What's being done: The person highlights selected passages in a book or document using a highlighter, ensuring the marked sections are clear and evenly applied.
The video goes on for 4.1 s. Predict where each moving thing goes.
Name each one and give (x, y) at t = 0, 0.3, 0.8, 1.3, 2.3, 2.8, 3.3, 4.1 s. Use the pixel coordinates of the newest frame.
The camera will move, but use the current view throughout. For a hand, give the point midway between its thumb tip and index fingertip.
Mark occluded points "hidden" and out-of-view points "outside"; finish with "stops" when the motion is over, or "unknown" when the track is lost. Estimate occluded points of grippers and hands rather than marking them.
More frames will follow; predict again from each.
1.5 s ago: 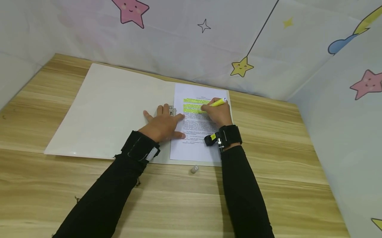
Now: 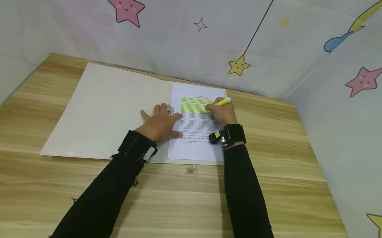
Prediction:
yellow highlighter: (220, 103) (221, 103) (224, 104) (226, 103) (232, 105) (235, 106) (237, 106) (245, 107)
right hand: (206, 110) (208, 110) (209, 110) (212, 110) (217, 110) (219, 110) (222, 110) (228, 109)

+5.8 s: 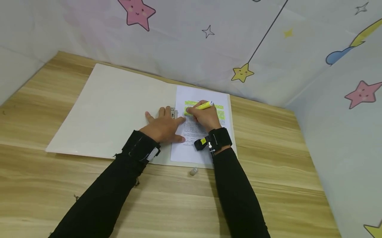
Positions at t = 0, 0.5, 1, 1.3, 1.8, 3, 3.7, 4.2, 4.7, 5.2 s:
yellow highlighter: (201, 107) (202, 107) (202, 107) (202, 107) (204, 107) (207, 108) (210, 109) (212, 110) (214, 111) (217, 111)
right hand: (188, 111) (188, 111) (188, 111) (188, 111) (189, 111) (194, 113) (197, 114) (199, 115) (201, 116) (204, 116)

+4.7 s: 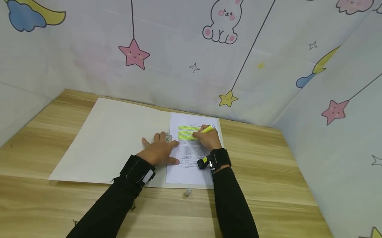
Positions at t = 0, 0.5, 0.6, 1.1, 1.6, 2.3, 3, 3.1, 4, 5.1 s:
yellow highlighter: (204, 131) (207, 131) (207, 131) (210, 132) (211, 132) (214, 132) (218, 132) (218, 132) (223, 132) (227, 133)
right hand: (193, 136) (195, 136) (195, 136) (198, 136) (200, 136) (203, 136) (206, 136) (207, 136) (211, 137) (215, 137)

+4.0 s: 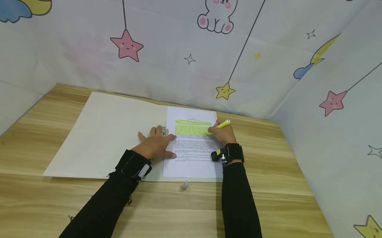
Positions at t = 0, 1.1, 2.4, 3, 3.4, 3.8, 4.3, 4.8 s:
yellow highlighter: (220, 126) (225, 127) (226, 120) (189, 125) stops
right hand: (208, 131) (212, 131) (209, 122) (177, 129) (176, 130) (176, 130) (178, 130) (180, 129)

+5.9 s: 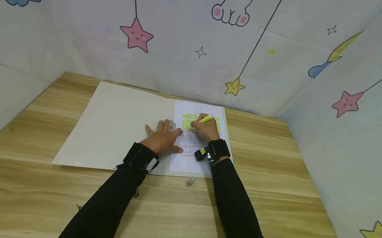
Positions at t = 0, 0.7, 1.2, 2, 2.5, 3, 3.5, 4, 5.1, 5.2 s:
yellow highlighter: (202, 120) (205, 121) (207, 121) (211, 121) (212, 122) (214, 122) (218, 122) (220, 122) (224, 123) (225, 123)
right hand: (191, 126) (194, 126) (196, 126) (200, 126) (202, 126) (204, 126) (206, 126) (208, 127) (212, 127) (213, 127)

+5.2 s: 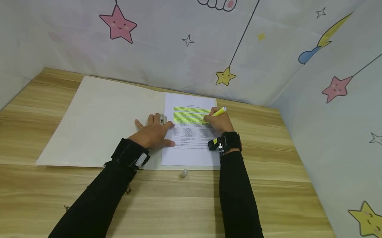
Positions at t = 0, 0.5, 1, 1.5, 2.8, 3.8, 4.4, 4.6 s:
yellow highlighter: (216, 114) (217, 114) (219, 114) (221, 115) (225, 115) (195, 111) (187, 114) (187, 115)
right hand: (204, 120) (206, 119) (207, 120) (209, 120) (213, 120) (183, 113) (176, 118) (175, 119)

